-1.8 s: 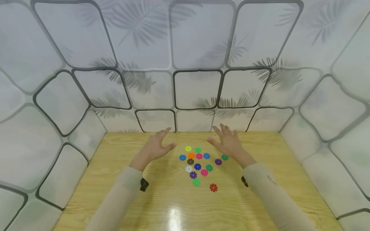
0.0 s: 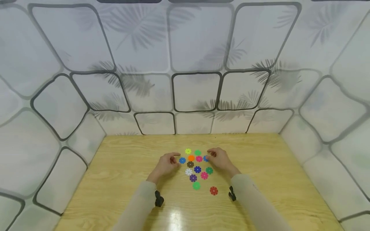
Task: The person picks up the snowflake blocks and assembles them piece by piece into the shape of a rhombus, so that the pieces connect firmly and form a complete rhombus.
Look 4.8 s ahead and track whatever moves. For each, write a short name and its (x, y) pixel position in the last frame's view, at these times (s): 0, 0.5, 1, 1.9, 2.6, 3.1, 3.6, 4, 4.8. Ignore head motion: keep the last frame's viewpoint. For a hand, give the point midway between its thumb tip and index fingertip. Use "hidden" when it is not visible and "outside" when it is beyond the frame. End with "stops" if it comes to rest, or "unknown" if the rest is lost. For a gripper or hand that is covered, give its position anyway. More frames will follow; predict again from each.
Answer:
light blue snowflake block: (182, 160) (182, 160) (183, 160) (182, 160) (181, 159) (182, 155) (184, 152) (187, 151) (189, 150)
light blue snowflake block: (206, 158) (206, 158) (206, 157) (206, 157) (206, 156) (205, 153) (199, 150) (198, 149) (194, 149)
left hand: (181, 159) (182, 160) (182, 160) (181, 161) (181, 159) (182, 155) (184, 150) (187, 149) (188, 148)
right hand: (207, 154) (206, 155) (206, 155) (205, 157) (206, 156) (206, 153) (200, 151) (198, 150) (195, 150)

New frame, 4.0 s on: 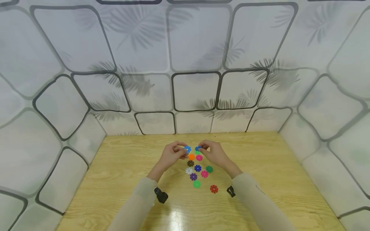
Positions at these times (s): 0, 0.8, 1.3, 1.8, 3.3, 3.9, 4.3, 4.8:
light blue snowflake block: (198, 148) (194, 148) (194, 147) (192, 148) (189, 145) stops
right hand: (198, 149) (195, 149) (193, 148) (193, 147) (204, 159) (207, 166) stops

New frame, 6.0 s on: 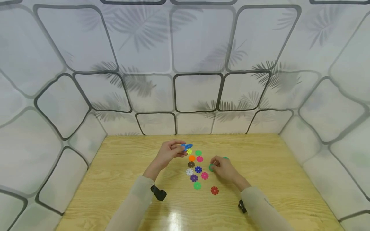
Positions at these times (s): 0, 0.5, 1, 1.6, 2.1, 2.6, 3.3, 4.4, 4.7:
dark green snowflake block: (212, 167) (207, 157) (204, 151) (200, 146) (199, 147) (197, 148) (197, 148) (194, 149) (192, 148)
left hand: (185, 145) (185, 146) (185, 146) (187, 146) (187, 146) (188, 147) (189, 148) stops
right hand: (210, 165) (207, 155) (205, 148) (200, 144) (199, 144) (198, 145) (197, 145) (199, 146) (209, 150)

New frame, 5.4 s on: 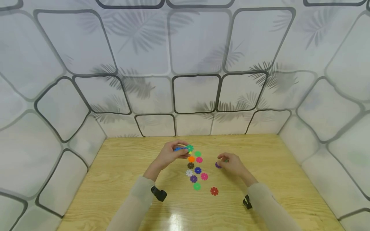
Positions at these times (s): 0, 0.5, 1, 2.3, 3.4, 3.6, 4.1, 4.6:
purple snowflake block: (218, 165) (218, 164) (218, 164) (211, 152) (202, 146) (201, 146) (199, 146) (198, 146)
right hand: (217, 161) (218, 163) (218, 164) (212, 153) (202, 147) (201, 147) (199, 147) (198, 147)

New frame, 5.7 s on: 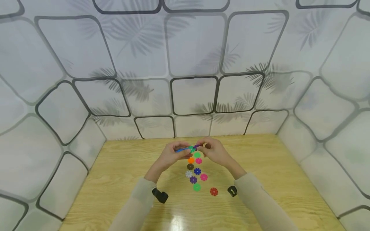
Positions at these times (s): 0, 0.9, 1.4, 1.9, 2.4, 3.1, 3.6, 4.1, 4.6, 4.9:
dark green snowflake block: (192, 149) hidden hidden (184, 149) stops
purple snowflake block: (196, 148) (194, 150) (193, 149) (189, 147) stops
right hand: (196, 148) (195, 147) (199, 147) (205, 148) (212, 150) (220, 154) (223, 157) stops

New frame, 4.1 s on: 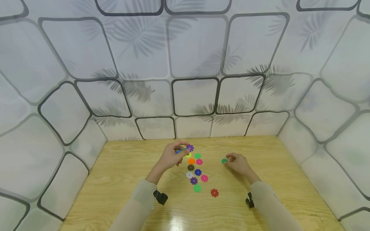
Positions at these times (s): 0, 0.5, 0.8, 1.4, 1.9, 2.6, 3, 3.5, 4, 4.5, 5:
dark green snowflake block: (225, 161) (225, 161) (225, 161) (217, 156) (209, 148) (200, 145) (198, 146) (197, 147) (196, 147) stops
right hand: (225, 160) (224, 161) (224, 161) (217, 156) (210, 150) (201, 147) (200, 147) (199, 148) (197, 148) stops

